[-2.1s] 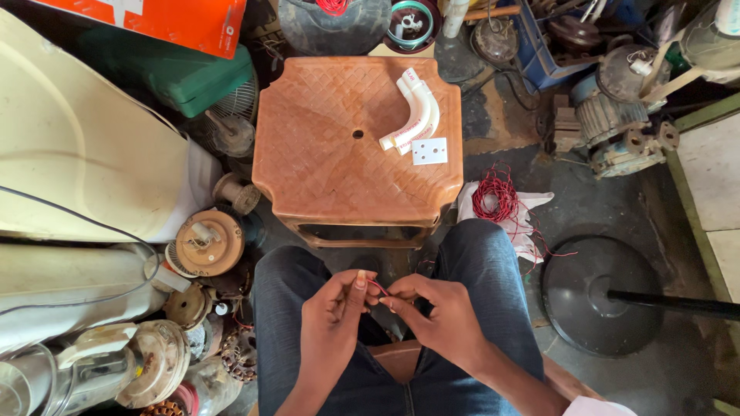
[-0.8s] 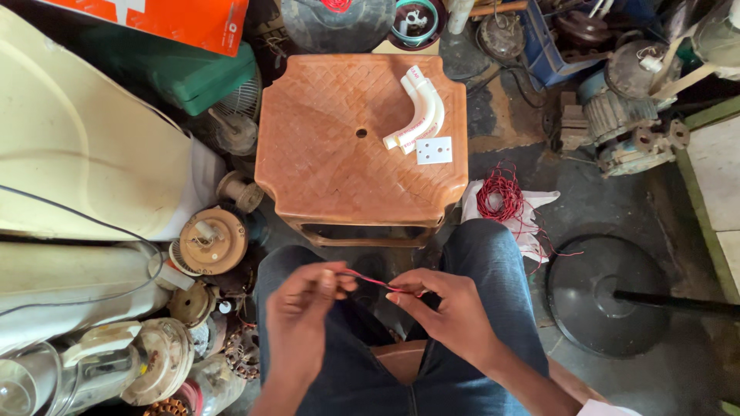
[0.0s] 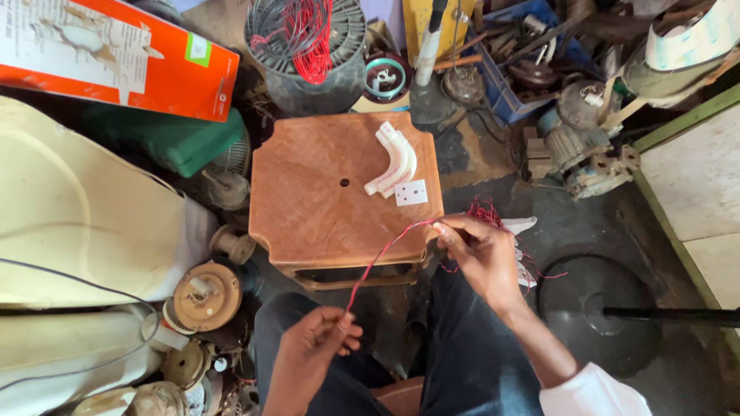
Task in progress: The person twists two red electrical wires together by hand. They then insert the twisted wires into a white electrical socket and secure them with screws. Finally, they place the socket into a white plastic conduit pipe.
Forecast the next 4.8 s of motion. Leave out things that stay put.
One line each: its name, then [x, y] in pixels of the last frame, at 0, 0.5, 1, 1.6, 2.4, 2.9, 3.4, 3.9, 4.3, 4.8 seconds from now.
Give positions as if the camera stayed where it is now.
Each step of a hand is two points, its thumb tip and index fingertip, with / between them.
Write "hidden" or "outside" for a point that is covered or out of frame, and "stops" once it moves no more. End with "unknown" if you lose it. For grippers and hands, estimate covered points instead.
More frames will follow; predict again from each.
twisted red and black wire: [384, 251] [369, 279] [348, 291] [342, 350] [346, 321] [339, 330] [348, 350] [339, 348] [340, 350] [325, 335]
white electrical socket: [410, 193] [410, 193] [404, 225] [368, 283] [348, 300] [365, 325] [365, 336] [351, 327] [351, 324] [341, 319]
left hand: [345, 321]/[352, 320] [323, 324]/[331, 329] [307, 319]/[318, 320] [338, 330]/[333, 336] [331, 327]/[333, 315] [323, 320]/[337, 307] [386, 375]/[369, 315] [369, 352]/[358, 311] [370, 354]/[355, 312] [346, 338]/[351, 313]
right hand: [440, 231]/[437, 224] [411, 211]/[433, 172] [412, 238]/[425, 216] [402, 269]/[374, 283] [385, 289]/[361, 309] [392, 301]/[386, 333] [385, 321]/[370, 330] [387, 308]/[380, 299] [383, 319]/[381, 311] [381, 318]/[375, 310]

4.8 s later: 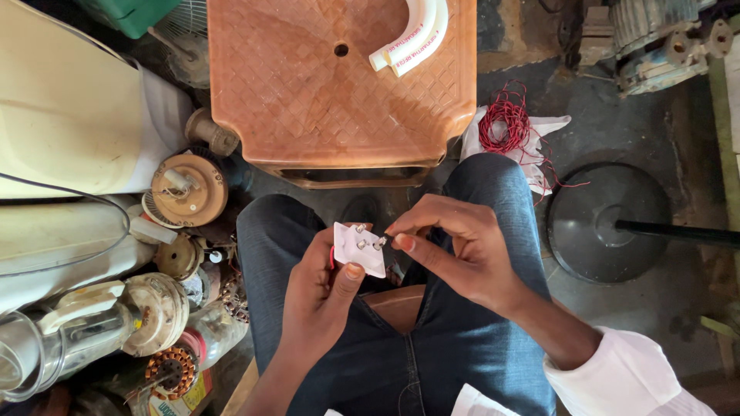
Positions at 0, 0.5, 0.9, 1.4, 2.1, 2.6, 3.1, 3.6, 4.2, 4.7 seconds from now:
twisted red and black wire: [332, 257] [333, 257] [367, 283] [379, 286] [383, 286] [380, 288] [380, 286] [379, 287] [336, 265] [356, 270]
white electrical socket: [360, 248] [360, 249] [361, 250] [362, 248] [362, 253] [362, 251] [363, 252] [363, 252] [359, 243] [370, 226]
left hand: [358, 262]/[362, 232] [356, 259]/[365, 235] [351, 258]/[373, 238] [343, 252]/[377, 241] [342, 255]/[379, 239] [343, 253]/[379, 243] [345, 259]/[382, 235] [347, 260]/[380, 235] [352, 260]/[365, 224] [308, 243]/[343, 209]
right hand: [402, 241]/[395, 231] [394, 244]/[388, 231] [392, 244]/[391, 240] [390, 244]/[390, 238] [391, 251]/[391, 242] [399, 246]/[389, 233] [393, 251]/[392, 246] [406, 246]/[389, 239] [373, 272]/[371, 204] [388, 250]/[385, 198]

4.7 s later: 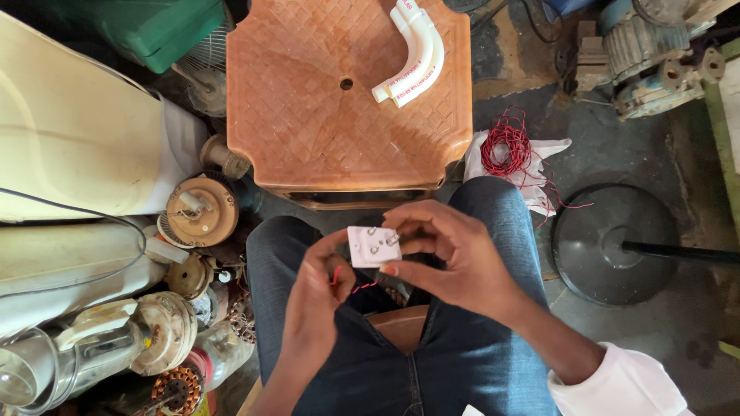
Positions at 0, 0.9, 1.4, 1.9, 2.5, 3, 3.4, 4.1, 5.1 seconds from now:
twisted red and black wire: [360, 288] [359, 272] [356, 270] [356, 271] [364, 270] [363, 270] [365, 268] [363, 271] [360, 300]
white electrical socket: [373, 246] [377, 243] [376, 242] [379, 244] [381, 248] [382, 249] [383, 248] [377, 249] [375, 271]
left hand: [314, 261]/[348, 229] [343, 272]/[332, 261] [340, 269]/[328, 258] [340, 272]/[327, 262] [360, 277]/[340, 254] [360, 276]/[345, 255] [359, 275]/[346, 257] [357, 273]/[340, 250] [340, 269]/[346, 261]
right hand: [391, 269]/[387, 220] [393, 265]/[395, 219] [391, 266]/[397, 215] [389, 269]/[399, 227] [388, 273]/[411, 244] [390, 274]/[402, 237] [390, 275]/[403, 232] [388, 276]/[399, 227] [396, 270]/[385, 228]

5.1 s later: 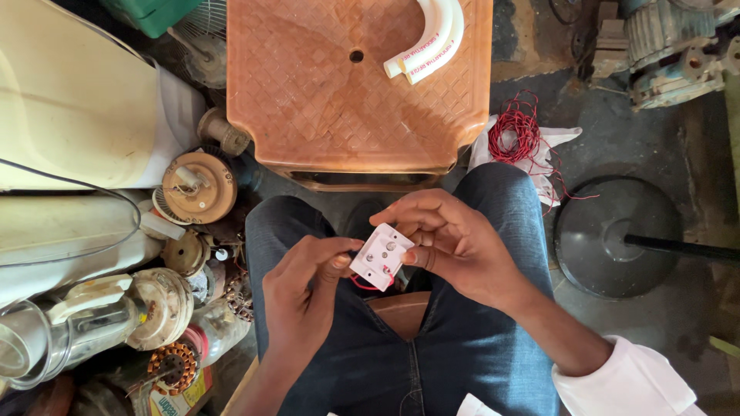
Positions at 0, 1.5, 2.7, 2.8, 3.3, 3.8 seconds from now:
twisted red and black wire: [364, 285] [394, 279] [392, 280] [392, 280] [394, 268] [385, 258]
white electrical socket: [382, 257] hidden [388, 264] [388, 264] [388, 254] [389, 239]
left hand: [345, 252]/[351, 245] [353, 263]/[359, 257] [359, 264]/[350, 245] [360, 264]/[351, 246] [360, 273]/[330, 223] [396, 285]/[374, 229]

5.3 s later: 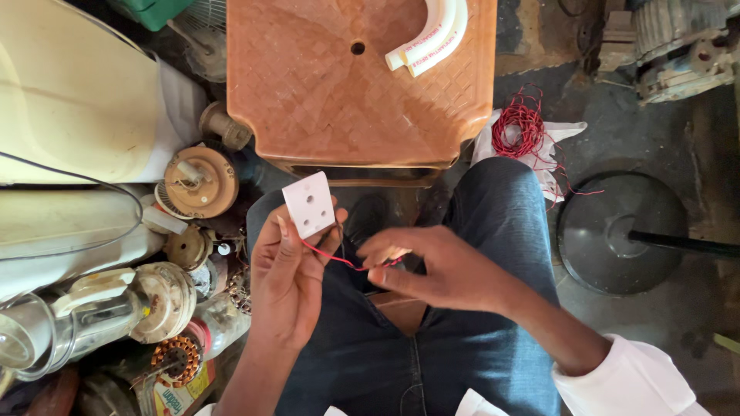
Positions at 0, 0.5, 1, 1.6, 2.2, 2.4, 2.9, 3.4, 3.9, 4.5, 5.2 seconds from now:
twisted red and black wire: [350, 265] [330, 228] [311, 213] [357, 265] [385, 238] [391, 236] [397, 231] [376, 244] [378, 255] [382, 255] [386, 239]
white electrical socket: [309, 205] [205, 184] [136, 190] [248, 199] [338, 217] [347, 221] [350, 220] [337, 211] [343, 216] [362, 223] [342, 221]
left hand: [285, 226]/[307, 209] [179, 213]/[213, 173] [117, 217]/[145, 176] [216, 217]/[252, 186] [339, 249]/[315, 197] [348, 255]/[323, 204] [351, 252]/[322, 209] [331, 236]/[325, 207] [331, 237]/[330, 211] [354, 244]/[349, 220] [329, 235]/[334, 192]
right hand: [375, 278]/[365, 256] [413, 229]/[417, 220] [457, 195]/[467, 192] [433, 228]/[435, 213] [393, 255]/[399, 253] [396, 248]/[397, 242] [398, 240]/[394, 237] [396, 252]/[393, 246] [389, 272]/[396, 266] [389, 270]/[394, 263] [400, 247]/[398, 234]

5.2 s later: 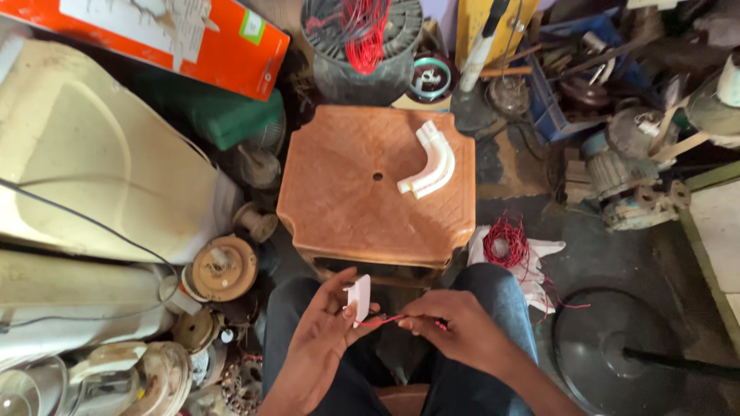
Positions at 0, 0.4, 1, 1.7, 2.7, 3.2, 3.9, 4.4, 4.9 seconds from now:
twisted red and black wire: [394, 318] [398, 315] [396, 315] [390, 316] [401, 324] [417, 332] [417, 309] [439, 308] [441, 282]
white electrical socket: [360, 299] [355, 307] [361, 314] [341, 313] [347, 320] [367, 318] [349, 290] [386, 238] [384, 209]
left hand: [350, 309]/[355, 276] [337, 297]/[359, 277] [350, 300]/[361, 293] [333, 298]/[337, 282] [343, 310]/[342, 288] [359, 306]/[366, 295] [329, 291]/[336, 284] [377, 235]/[366, 233] [374, 203]/[370, 200]
right hand: [406, 326]/[404, 315] [408, 321]/[404, 311] [407, 318]/[405, 310] [410, 320]/[403, 306] [412, 312]/[408, 314] [390, 341]/[387, 334] [419, 299]/[412, 299] [431, 277]/[419, 276] [441, 268]/[420, 264]

